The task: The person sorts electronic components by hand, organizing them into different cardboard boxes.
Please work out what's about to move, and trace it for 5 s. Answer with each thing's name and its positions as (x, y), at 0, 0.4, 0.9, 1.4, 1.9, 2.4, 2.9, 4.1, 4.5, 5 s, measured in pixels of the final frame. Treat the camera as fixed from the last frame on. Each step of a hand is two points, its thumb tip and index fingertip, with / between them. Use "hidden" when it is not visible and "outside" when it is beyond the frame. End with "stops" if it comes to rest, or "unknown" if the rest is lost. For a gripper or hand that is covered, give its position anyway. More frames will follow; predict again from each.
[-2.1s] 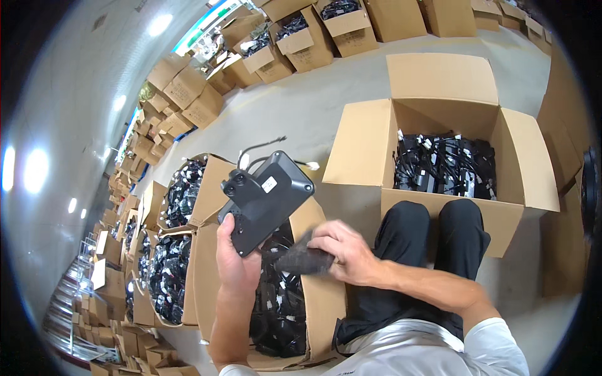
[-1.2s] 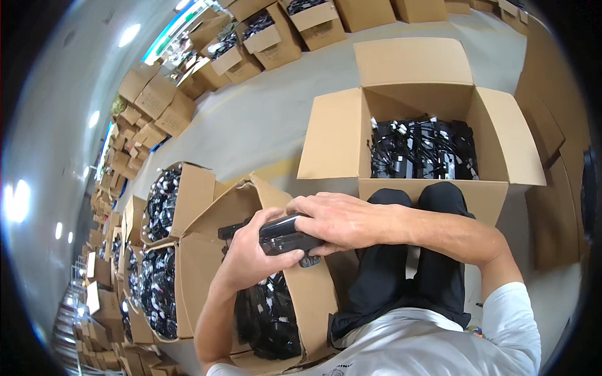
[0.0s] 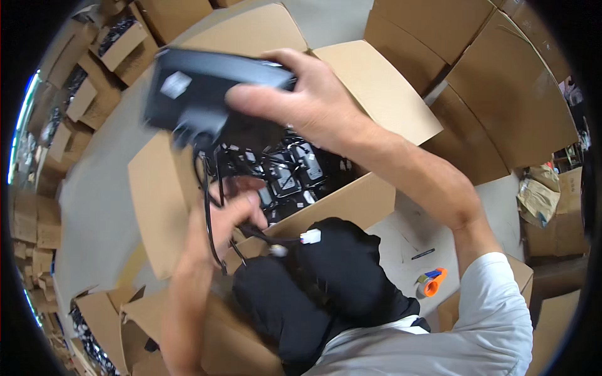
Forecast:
black display unit with cables: (218, 97) (328, 149) (328, 156) (334, 147) (327, 148) (318, 144) stops
black display unit with cables: hidden hidden hidden hidden hidden hidden hidden (179, 370) outside outside
left hand: (252, 196)/(256, 184) (308, 123)/(314, 115) (317, 121)/(318, 117) (316, 177)/(316, 162) (311, 178)/(314, 157) (148, 258)/(129, 237) (211, 365)/(199, 366) (163, 370)/(174, 375) outside outside
right hand: (241, 99)/(254, 73) (336, 145)/(342, 156) (336, 152)/(344, 166) (337, 150)/(349, 153) (349, 163)/(335, 134) (332, 164)/(330, 151) (336, 154)/(340, 151) (331, 156)/(333, 154) (229, 224)/(227, 215) outside

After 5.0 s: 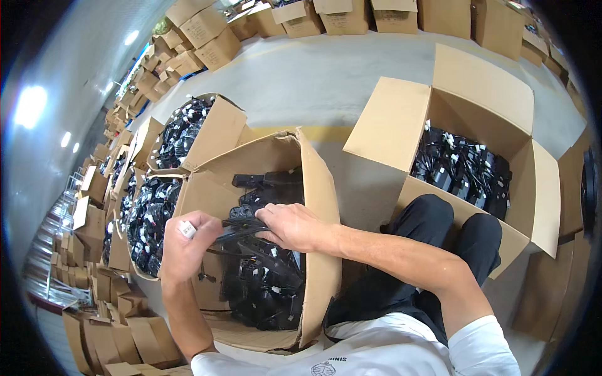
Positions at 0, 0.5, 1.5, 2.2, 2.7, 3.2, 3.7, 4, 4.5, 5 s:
black display unit with cables: (246, 226) (233, 135) (396, 93) (374, 225) (391, 116) (508, 97) (504, 125) (458, 190) (420, 202) hidden
black display unit with cables: hidden (285, 229) (348, 190) (358, 191) (358, 77) (501, 69) hidden hidden hidden hidden
left hand: (212, 217)/(216, 226) (268, 219)/(283, 229) (352, 175)/(355, 168) (386, 199)/(385, 171) (410, 121)/(370, 51) (471, 61)/(465, 58) (486, 97)/(480, 98) (423, 112)/(421, 106) (230, 205)/(229, 201) (275, 274)/(266, 260)
right hand: (263, 237)/(263, 216) (257, 154)/(257, 163) (412, 120)/(414, 88) (417, 211)/(397, 197) (507, 145)/(506, 100) (521, 106)/(523, 92) (514, 121)/(520, 111) (466, 184)/(475, 185) (429, 198)/(440, 198) (463, 184)/(463, 185)

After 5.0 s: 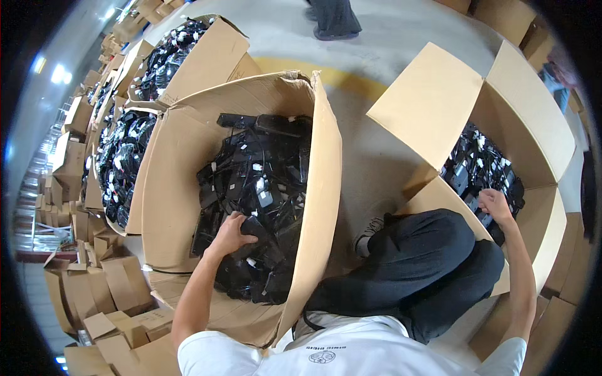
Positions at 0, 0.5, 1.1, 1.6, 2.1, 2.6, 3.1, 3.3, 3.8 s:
black display unit with cables: (261, 239) (257, 204) (462, 155) (496, 159) (536, 196) (529, 247) (514, 257) (516, 268) (520, 266)
left hand: (254, 238)/(246, 219) (249, 206)/(240, 191) (280, 213)/(267, 206) (247, 189)/(253, 181) (293, 204)/(282, 201) (325, 207)/(330, 197) (311, 219)/(305, 208) (304, 223)/(293, 217) (266, 213)/(260, 205)
right hand: (480, 195)/(479, 195) (394, 236)/(396, 175) (465, 172)/(448, 165) (493, 195)/(497, 165) (529, 221)/(533, 201) (522, 266)/(528, 246) (509, 276)/(516, 252) (511, 286)/(516, 265) (513, 284)/(519, 263)

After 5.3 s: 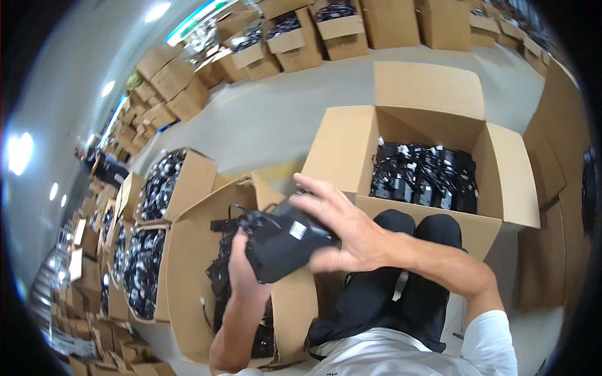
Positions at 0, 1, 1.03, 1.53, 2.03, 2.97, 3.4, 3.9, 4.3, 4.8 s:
black display unit with cables: (290, 239) (424, 217) (421, 219) hidden hidden hidden hidden hidden hidden hidden
black display unit with cables: hidden hidden hidden hidden (272, 302) (224, 275) (249, 221) (371, 168) (336, 214) (244, 229)
black display unit with cables: hidden hidden hidden hidden hidden hidden hidden hidden (249, 252) (216, 241)
left hand: (242, 229)/(265, 218) (327, 204)/(328, 198) (325, 204)/(326, 198) (226, 264)/(226, 267) (274, 316)/(266, 312) (218, 292)/(218, 290) (215, 243)/(212, 240) (289, 291)/(283, 265) (242, 262)/(241, 256) (246, 266)/(241, 245)
right hand: (312, 246)/(300, 205) (433, 218)/(435, 219) (430, 218)/(433, 218) (446, 209)/(451, 204) (434, 188)/(432, 182) (350, 212)/(344, 197) (253, 212)/(264, 200) (386, 173)/(379, 172) (353, 215)/(346, 211) (253, 257)/(260, 268)

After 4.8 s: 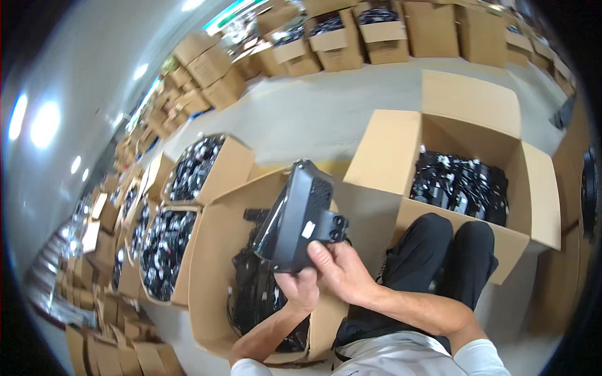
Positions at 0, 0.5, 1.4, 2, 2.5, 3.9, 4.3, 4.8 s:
black display unit with cables: (303, 216) (396, 183) (496, 237) (488, 244) (492, 242) hidden hidden hidden
black display unit with cables: (271, 226) (403, 151) hidden hidden hidden hidden hidden hidden
black display unit with cables: hidden hidden hidden hidden hidden (301, 216) (282, 208) (342, 205)
black display unit with cables: (256, 215) hidden hidden hidden hidden (264, 208) (244, 184) (268, 156)
left hand: (303, 254)/(295, 233) (395, 200)/(352, 154) (454, 224)/(460, 218) (457, 209)/(456, 206) (395, 194)/(396, 189) (288, 209)/(286, 217) (269, 204)/(265, 205) (252, 191)/(274, 174)
right hand: (314, 245)/(313, 259) (443, 151)/(431, 147) (500, 227)/(504, 227) (498, 253)/(499, 241) (483, 234)/(487, 245) (517, 225)/(519, 233) (498, 196)/(496, 204) (363, 209)/(352, 200)

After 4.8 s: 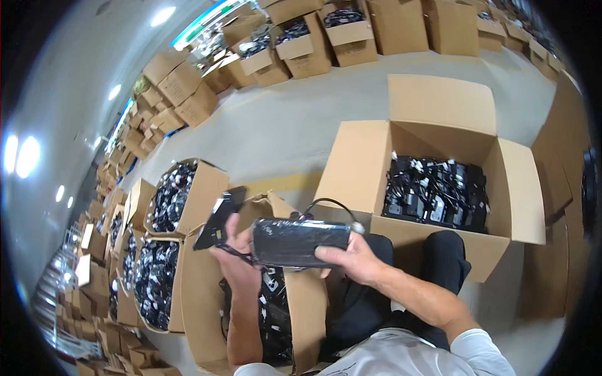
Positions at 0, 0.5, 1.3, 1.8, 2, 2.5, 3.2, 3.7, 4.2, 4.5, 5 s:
black display unit with cables: (301, 243) (362, 259) (384, 291) (398, 270) (357, 236) (373, 246) (389, 165) (410, 156) (405, 165) (398, 167) (398, 167)
black display unit with cables: (219, 218) (310, 240) (362, 277) (378, 259) (359, 218) (374, 225) (401, 130) hidden hidden hidden hidden
black display unit with cables: hidden hidden hidden hidden hidden hidden hidden hidden hidden (255, 261) (244, 242)
left hand: (216, 239)/(235, 216) (289, 248)/(304, 226) (340, 234)/(365, 220) (348, 278)/(357, 250) (350, 263)/(338, 216) (350, 236)/(344, 208) (353, 172)/(344, 140) (364, 162)/(368, 162) (235, 266)/(236, 266) (259, 270)/(243, 259) (247, 252)/(243, 249)
right hand: (321, 246)/(311, 236) (364, 224)/(363, 243) (387, 256)/(376, 260) (401, 224)/(388, 250) (421, 204)/(402, 199) (408, 219)/(395, 219) (412, 197)/(416, 153) (412, 160)/(409, 165) (416, 164)/(425, 174) (439, 189)/(441, 191) (393, 211)/(393, 201)

